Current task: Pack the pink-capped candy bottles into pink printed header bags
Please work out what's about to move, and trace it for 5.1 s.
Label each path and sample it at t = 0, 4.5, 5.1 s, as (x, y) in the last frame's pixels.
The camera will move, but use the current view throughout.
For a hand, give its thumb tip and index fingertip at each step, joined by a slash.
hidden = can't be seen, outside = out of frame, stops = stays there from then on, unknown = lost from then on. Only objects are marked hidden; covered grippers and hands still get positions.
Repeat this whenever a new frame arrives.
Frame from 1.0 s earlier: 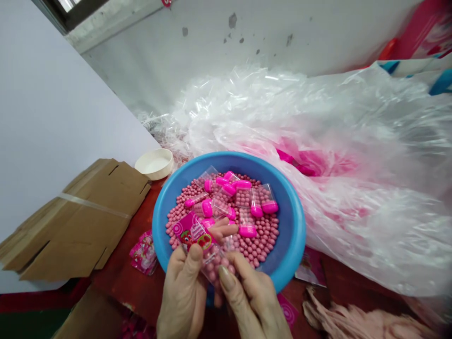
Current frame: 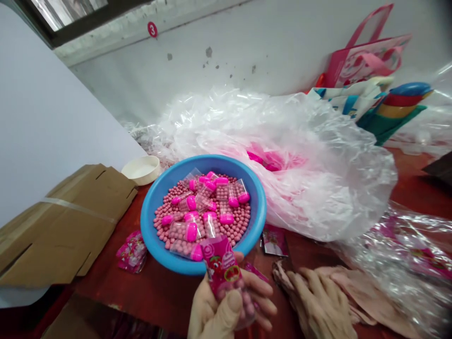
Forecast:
pale pink cloth rag: (346, 292) (341, 304) (337, 300)

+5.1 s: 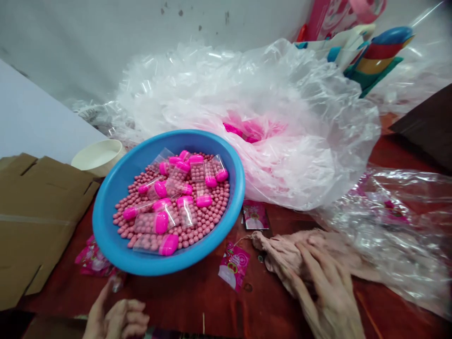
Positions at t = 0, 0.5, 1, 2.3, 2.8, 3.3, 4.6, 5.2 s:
pink printed header bag: (234, 265) (234, 265) (234, 265) (263, 296) (217, 280) (165, 263) (133, 213) (154, 203)
pink-capped candy bottle: (186, 212) (186, 212) (186, 212) (186, 212) (186, 212) (186, 212) (172, 217) (187, 225)
pale pink cloth rag: (311, 256) (298, 252) (310, 255) stops
right hand: (299, 273)/(296, 246) (303, 248)/(294, 244) (309, 256)/(300, 250) unknown

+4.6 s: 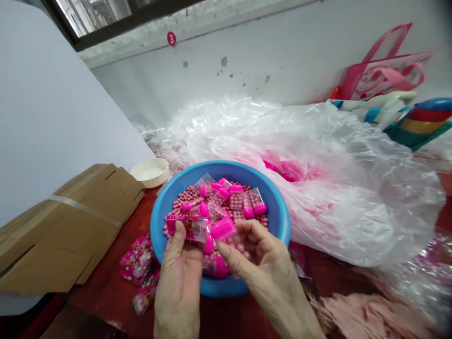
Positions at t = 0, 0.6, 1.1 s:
pink printed header bag: (187, 228) (209, 224) (222, 224)
pink-capped candy bottle: (230, 241) (242, 252) (255, 261)
left hand: (184, 219)/(187, 210) (225, 225)/(223, 229) (239, 233)/(244, 227)
right hand: (222, 239)/(229, 234) (230, 251)/(237, 245) (242, 262)/(248, 251)

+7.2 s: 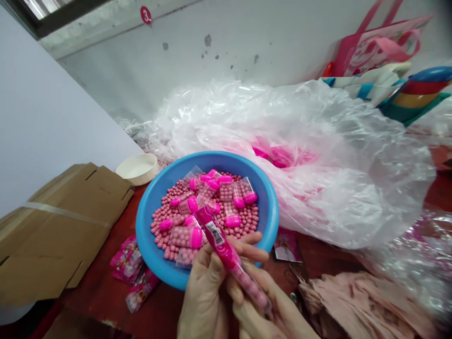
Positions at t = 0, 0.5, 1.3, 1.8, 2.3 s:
pink printed header bag: (215, 236) (210, 238) (223, 241) (228, 240) (229, 241)
pink-capped candy bottle: (246, 282) (239, 278) (245, 292) (241, 292) (249, 286)
left hand: (220, 247)/(237, 242) (223, 257)/(229, 243) (232, 260)/(223, 254) (221, 249)/(219, 257) (232, 254)/(213, 251)
right hand: (252, 261)/(229, 302) (258, 271)/(247, 271) (255, 263)/(252, 279) (249, 263)/(255, 264) (259, 251)/(256, 270)

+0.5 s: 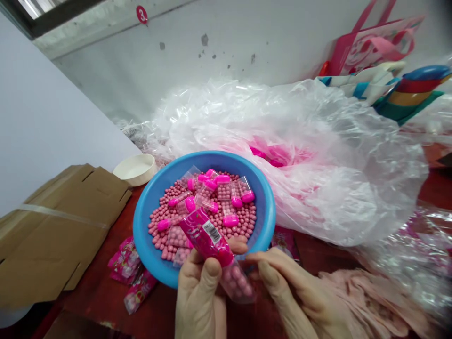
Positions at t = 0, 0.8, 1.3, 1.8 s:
pink printed header bag: (206, 237) (219, 241) (224, 240) (225, 240)
pink-capped candy bottle: (234, 277) (241, 291) (236, 291) (245, 285)
left hand: (218, 256)/(225, 242) (227, 259)/(219, 253) (217, 249)/(216, 256) (227, 253)/(210, 251)
right hand: (253, 270)/(242, 270) (251, 262)/(248, 278) (244, 262)/(250, 262) (254, 249)/(251, 269)

